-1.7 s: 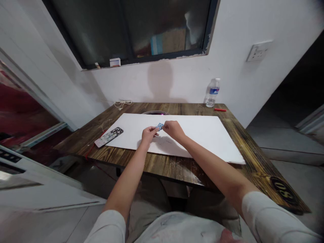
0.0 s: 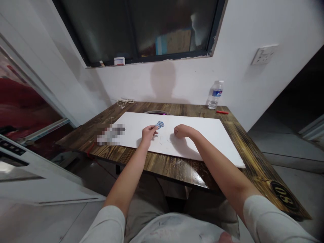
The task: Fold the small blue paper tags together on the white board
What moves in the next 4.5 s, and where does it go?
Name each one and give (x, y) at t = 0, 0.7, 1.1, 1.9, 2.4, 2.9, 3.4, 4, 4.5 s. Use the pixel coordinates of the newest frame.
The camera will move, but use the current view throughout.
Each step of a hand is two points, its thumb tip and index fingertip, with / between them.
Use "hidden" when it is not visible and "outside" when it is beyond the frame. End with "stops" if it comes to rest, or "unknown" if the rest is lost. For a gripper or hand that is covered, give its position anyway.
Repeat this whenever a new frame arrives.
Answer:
bunch of small blue paper tags: (160, 125) (164, 127) (164, 128) (164, 127) (165, 127) (168, 127) (167, 126) (162, 125) (162, 125)
left hand: (159, 126)/(157, 126) (165, 130)/(163, 129) (164, 129)/(162, 129) (163, 128)/(161, 128) (164, 128)/(162, 128) (168, 129)/(166, 129) (166, 129)/(165, 129) (161, 126)/(159, 126) (161, 127)/(159, 126)
right hand: (178, 137)/(175, 136) (166, 128)/(166, 128) (166, 127)/(166, 127) (181, 141)/(179, 139) (174, 132)/(174, 132) (169, 131)/(167, 131) (168, 133)/(165, 131) (171, 142)/(167, 138) (176, 143)/(170, 141)

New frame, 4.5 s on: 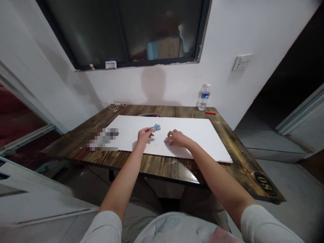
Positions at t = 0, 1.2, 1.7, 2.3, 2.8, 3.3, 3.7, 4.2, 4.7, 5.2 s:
bunch of small blue paper tags: (156, 128) (157, 128) (162, 132) (162, 132) (161, 130) (155, 126) (155, 128) (156, 128) (157, 129) (161, 130)
left hand: (155, 129)/(153, 129) (156, 129)/(154, 129) (161, 132)/(159, 133) (161, 133)/(159, 134) (160, 132)/(158, 132) (153, 127)/(151, 128) (154, 128)/(152, 128) (154, 128)/(152, 129) (156, 129)/(153, 129) (159, 131)/(157, 131)
right hand: (170, 144)/(165, 143) (165, 143)/(162, 142) (166, 132)/(163, 129) (164, 133)/(163, 134) (162, 136)/(160, 134) (157, 153)/(154, 146) (159, 156)/(157, 150) (160, 155)/(160, 154) (161, 146)/(160, 148) (164, 130)/(166, 132)

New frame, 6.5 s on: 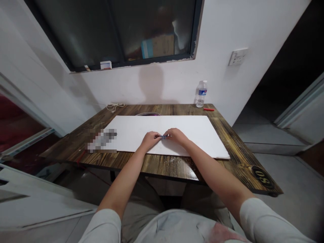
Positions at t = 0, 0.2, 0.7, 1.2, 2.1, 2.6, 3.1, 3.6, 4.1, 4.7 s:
bunch of small blue paper tags: (164, 136) (164, 136) (156, 126) (155, 127) (162, 131) (161, 132) (162, 130) stops
left hand: (160, 138)/(162, 137) (161, 139)/(163, 138) (154, 129)/(153, 129) (153, 130)/(152, 129) (161, 135)/(159, 134) (161, 134)/(159, 134) (152, 127)/(151, 125) (154, 136)/(151, 135) (152, 136)/(151, 137) (152, 133)/(151, 134)
right hand: (167, 137)/(163, 137) (167, 138)/(164, 138) (159, 140)/(158, 135) (158, 156)/(154, 150) (164, 127)/(166, 130) (163, 129)/(167, 132) stops

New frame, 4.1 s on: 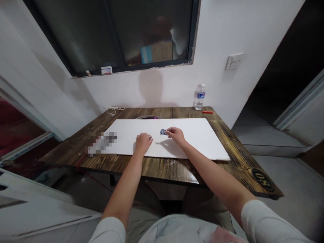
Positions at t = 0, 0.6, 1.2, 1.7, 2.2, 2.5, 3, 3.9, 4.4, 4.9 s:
bunch of small blue paper tags: (164, 132) (163, 133) (162, 135) (162, 133) (164, 132) (165, 136) (165, 138) (166, 137) (166, 134) (161, 135)
left hand: (152, 139)/(151, 140) (152, 136)/(151, 137) (160, 137)/(163, 137) (159, 137)/(162, 137) (150, 132)/(150, 127) (149, 138)/(147, 137) (149, 138)/(151, 139) (155, 139)/(158, 136) (156, 136)/(158, 135) (162, 138)/(158, 132)
right hand: (165, 131)/(166, 132) (165, 133)/(166, 134) (161, 134)/(164, 135) (161, 133)/(165, 134) (164, 132)/(165, 129) (167, 136)/(163, 133) (168, 138)/(165, 139) (167, 138)/(164, 136) (166, 135)/(166, 135) (161, 136)/(163, 135)

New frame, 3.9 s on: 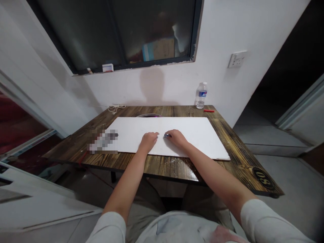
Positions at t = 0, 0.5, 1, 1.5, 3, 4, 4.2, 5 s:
bunch of small blue paper tags: (167, 136) (167, 133) (162, 133) (161, 134) (164, 132) (165, 132) (165, 132) (169, 125)
left hand: (156, 138)/(159, 134) (157, 135)/(159, 133) (163, 137)/(159, 131) (164, 137)/(160, 131) (153, 135)/(153, 134) (153, 137)/(154, 138) (153, 137)/(154, 140) unknown
right hand: (168, 136)/(165, 135) (167, 134)/(167, 134) (161, 134)/(164, 134) (160, 137)/(162, 136) (163, 133)/(165, 132) (164, 132)/(165, 131) (164, 132)/(166, 131) (167, 126)/(170, 126)

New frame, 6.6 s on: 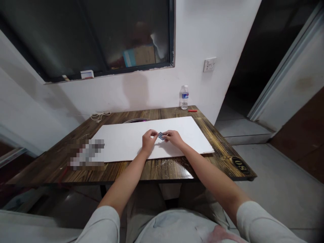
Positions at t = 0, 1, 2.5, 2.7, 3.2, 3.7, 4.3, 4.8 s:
left hand: (158, 134)/(157, 134) (162, 141)/(163, 140) (164, 138)/(161, 138) (164, 138)/(159, 137) (162, 136)/(156, 137) (162, 136)/(157, 135) (159, 134)/(155, 135) (163, 135)/(162, 136)
right hand: (162, 136)/(160, 136) (166, 139)/(163, 140) (162, 135)/(163, 134) stops

